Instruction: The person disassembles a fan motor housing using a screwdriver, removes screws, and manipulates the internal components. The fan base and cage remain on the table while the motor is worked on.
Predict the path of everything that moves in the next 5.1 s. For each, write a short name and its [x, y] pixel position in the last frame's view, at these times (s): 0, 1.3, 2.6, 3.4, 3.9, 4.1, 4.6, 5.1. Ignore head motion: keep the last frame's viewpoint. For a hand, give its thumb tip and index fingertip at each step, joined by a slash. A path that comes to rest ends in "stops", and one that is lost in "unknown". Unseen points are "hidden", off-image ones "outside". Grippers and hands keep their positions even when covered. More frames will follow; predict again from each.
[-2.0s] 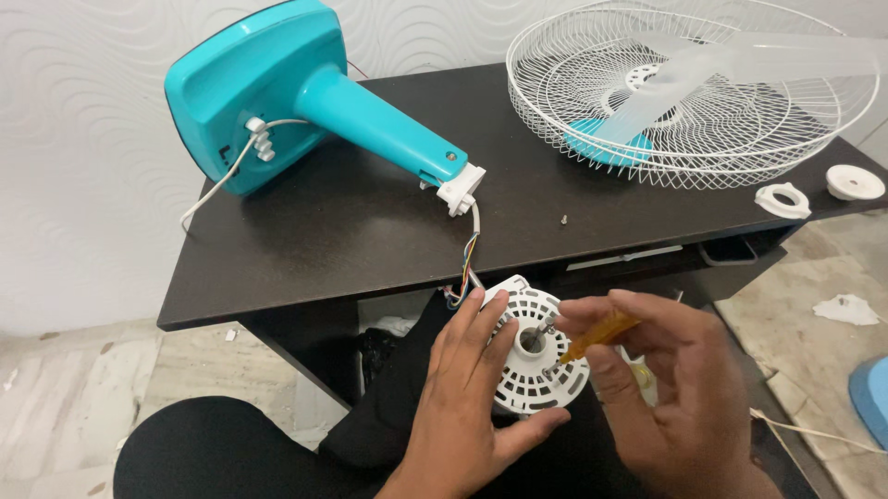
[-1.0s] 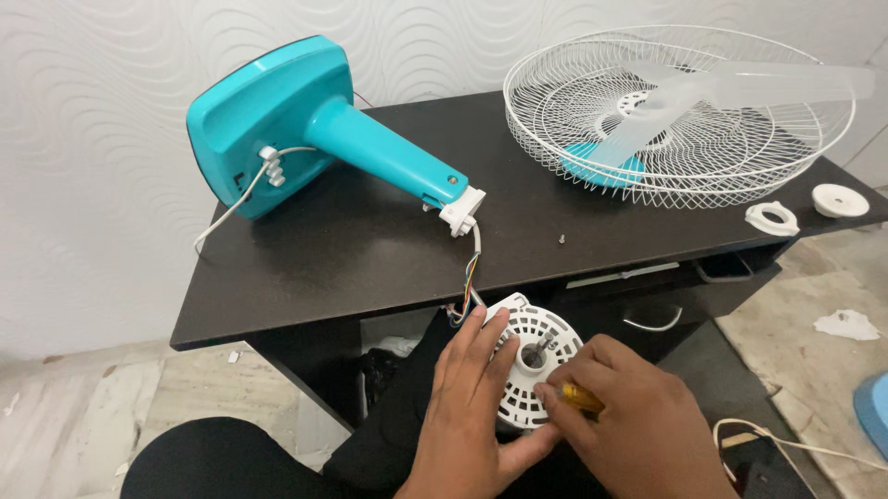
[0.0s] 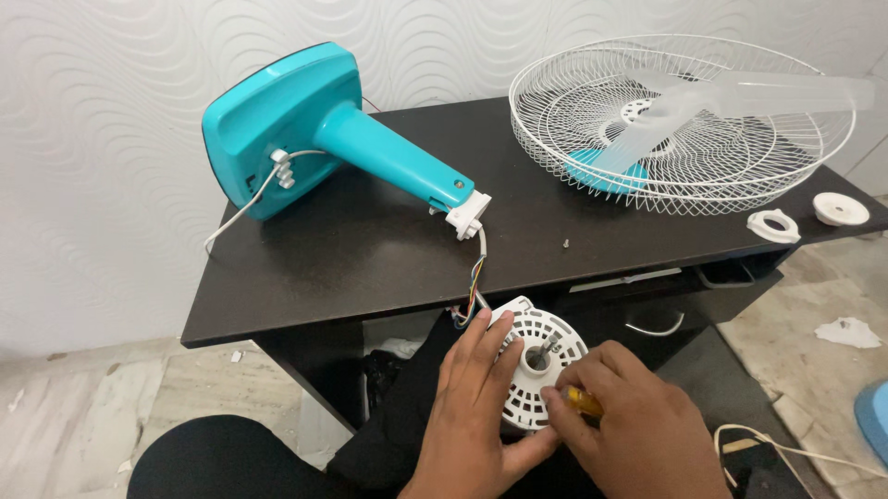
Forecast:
yellow-handled screwdriver: [581, 401] [566, 397] [567, 388] [579, 393] [580, 397] stops
white fan motor housing: [536, 366] [536, 365] [546, 359] [553, 366] [556, 369] [552, 369] [545, 367] [537, 365]
left hand: [555, 430]/[518, 345] [562, 429]/[524, 341] [562, 423]/[533, 335] [572, 425]/[540, 337] [571, 441]/[541, 349] [571, 437]/[535, 349] [564, 434]/[530, 348] [554, 430]/[521, 346]
right hand: [548, 397]/[569, 386] [546, 405]/[567, 360] [558, 397]/[575, 378] [568, 403]/[581, 376] [568, 403]/[586, 379] [573, 408]/[582, 379] [554, 405]/[566, 374] [545, 395]/[559, 373]

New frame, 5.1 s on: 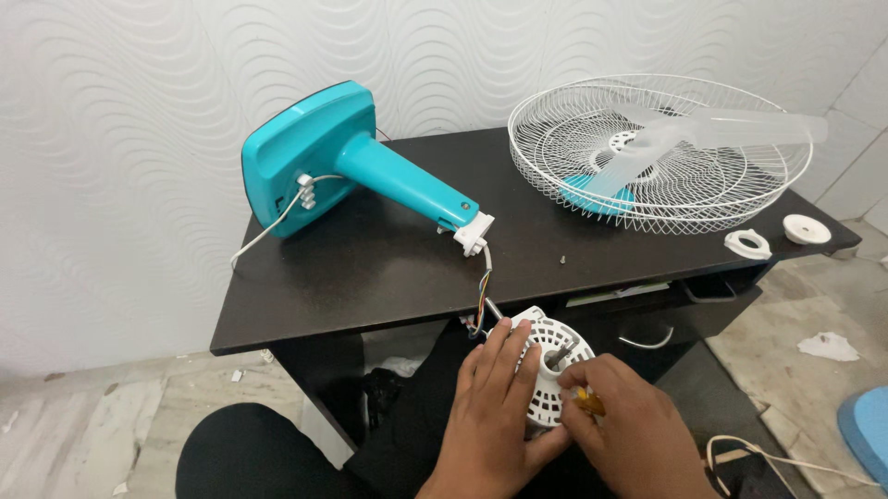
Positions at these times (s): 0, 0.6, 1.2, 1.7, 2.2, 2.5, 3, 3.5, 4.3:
yellow-handled screwdriver: [590, 402] [670, 320] [608, 252] [588, 250] [586, 254] [633, 246] [652, 246] [644, 258] [588, 220]
small metal screw: hidden [620, 301] [569, 258] hidden hidden hidden hidden hidden hidden
white wire fan cage: [655, 154] [655, 154] [655, 154] [655, 154] [655, 154] [655, 154] [655, 154] [655, 154] [680, 150]
translucent fan blade: [673, 129] [673, 129] [673, 129] [673, 129] [673, 129] [673, 129] [673, 129] [673, 129] [706, 123]
left hand: [567, 429]/[535, 351] [582, 433]/[537, 349] [575, 434]/[528, 353] [578, 433]/[530, 351] [576, 433]/[531, 350] [575, 432]/[528, 352] [575, 436]/[526, 356] [534, 379]/[522, 361] [527, 379]/[516, 360]
right hand: [558, 397]/[570, 376] [622, 317]/[627, 310] [576, 264]/[578, 253] [575, 265]/[569, 249] [581, 267]/[574, 255] [626, 260]/[632, 245] [645, 262]/[654, 252] [641, 263]/[650, 263] [574, 226]/[583, 222]

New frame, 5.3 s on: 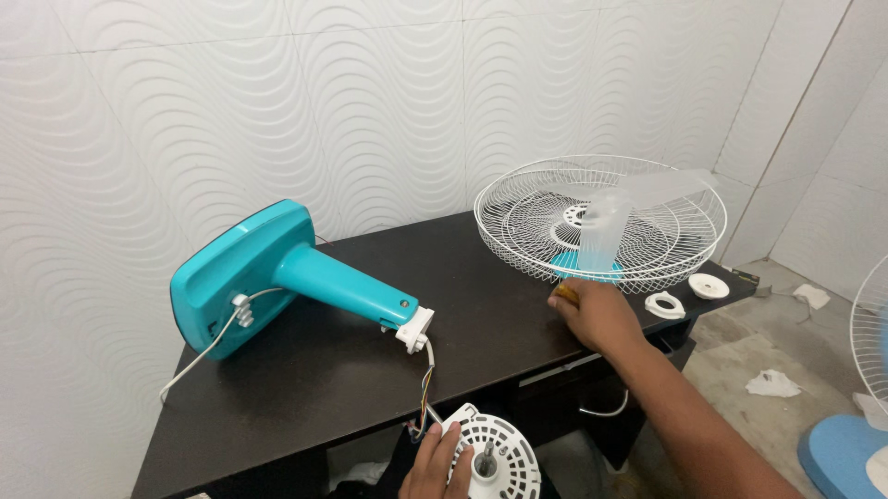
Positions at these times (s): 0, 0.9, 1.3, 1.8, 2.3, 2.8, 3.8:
yellow-handled screwdriver: [566, 294] [683, 304] [655, 275] [720, 279] [731, 287] [611, 252] [589, 308]
white plastic ring nut: [665, 305] [660, 298] [617, 266] [537, 259] stops
white round blade cap: [708, 286] [708, 286] [704, 287] [700, 289] [708, 287] [565, 257] [565, 257]
right hand: [552, 301]/[560, 298] [658, 308]/[670, 299] [623, 285]/[626, 275] [689, 286]/[709, 266] [703, 294]/[718, 287] [577, 262]/[589, 237] [563, 316]/[574, 301]

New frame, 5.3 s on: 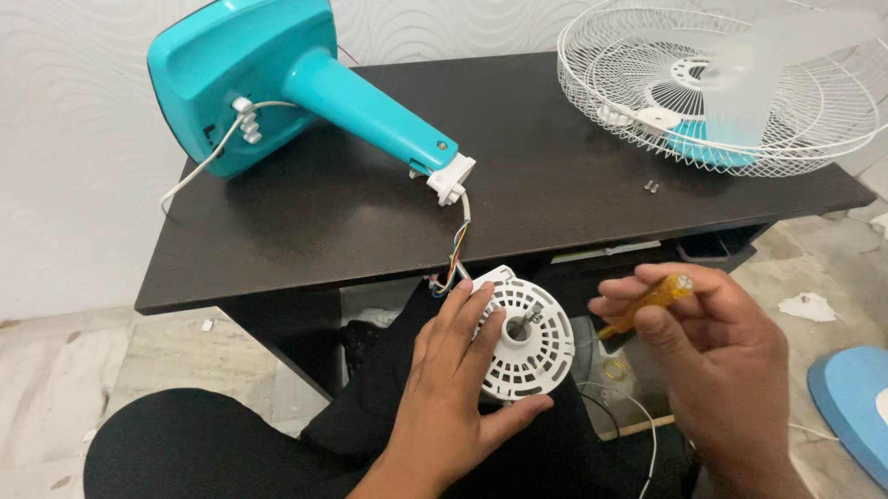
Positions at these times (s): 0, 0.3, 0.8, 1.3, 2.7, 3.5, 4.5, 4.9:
yellow-handled screwdriver: [638, 310] [591, 301] [587, 296] [580, 291] [580, 278] [574, 283] [570, 298] [567, 294]
right hand: [645, 301]/[643, 272] [598, 303]/[602, 276] [593, 300]/[595, 258] [580, 296]/[586, 243] [559, 288]/[578, 224] [555, 286]/[563, 236] [571, 269]/[576, 244] [584, 274]/[560, 251]

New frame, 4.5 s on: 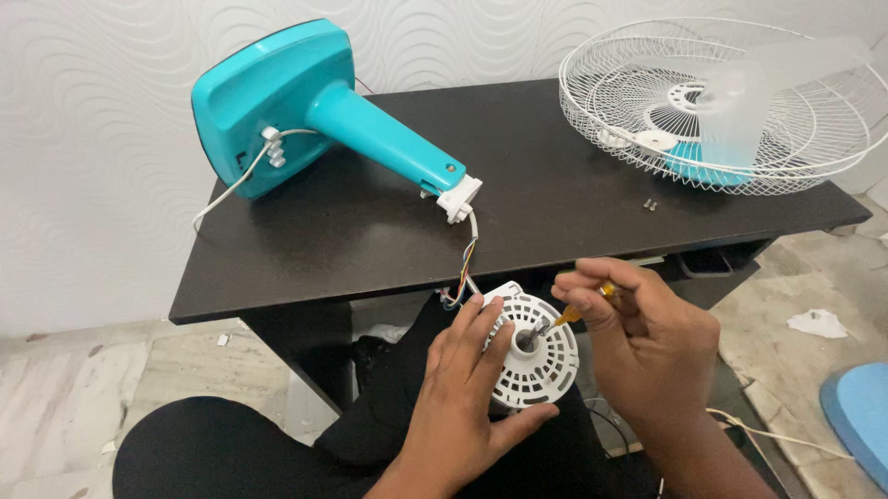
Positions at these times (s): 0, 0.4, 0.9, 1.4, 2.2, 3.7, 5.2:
yellow-handled screwdriver: [579, 309] [576, 305] [556, 319] [568, 317] [584, 311] [574, 307] [578, 299]
right hand: [579, 282]/[583, 259] [591, 286]/[569, 264] [607, 259]/[594, 289] [610, 266]/[603, 263] [581, 267]/[568, 232] [606, 269]/[601, 262] [589, 284]/[588, 254]

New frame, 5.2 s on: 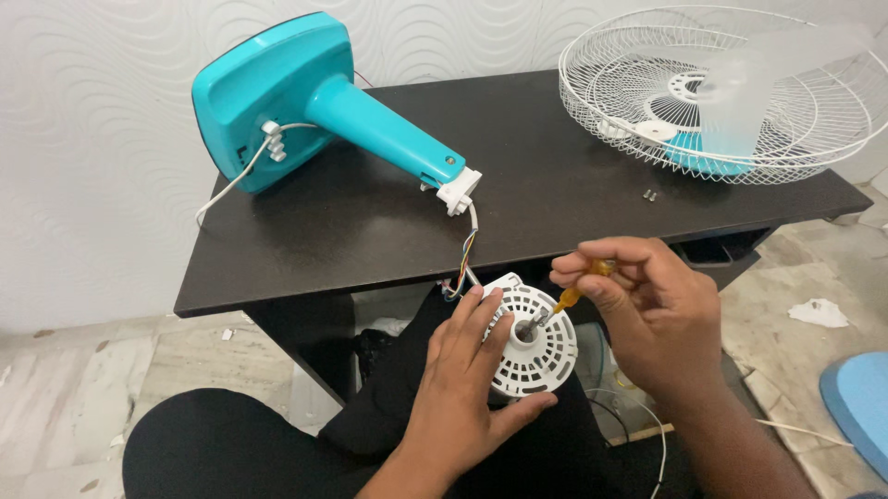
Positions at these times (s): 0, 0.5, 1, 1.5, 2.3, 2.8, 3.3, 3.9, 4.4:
right hand: [587, 274]/[586, 244] [573, 288]/[576, 253] [578, 287]/[581, 250] [569, 294]/[573, 254] [584, 287]/[585, 255] [582, 288]/[598, 254] [590, 285]/[597, 257] [570, 291]/[583, 262] [568, 300]/[577, 250]

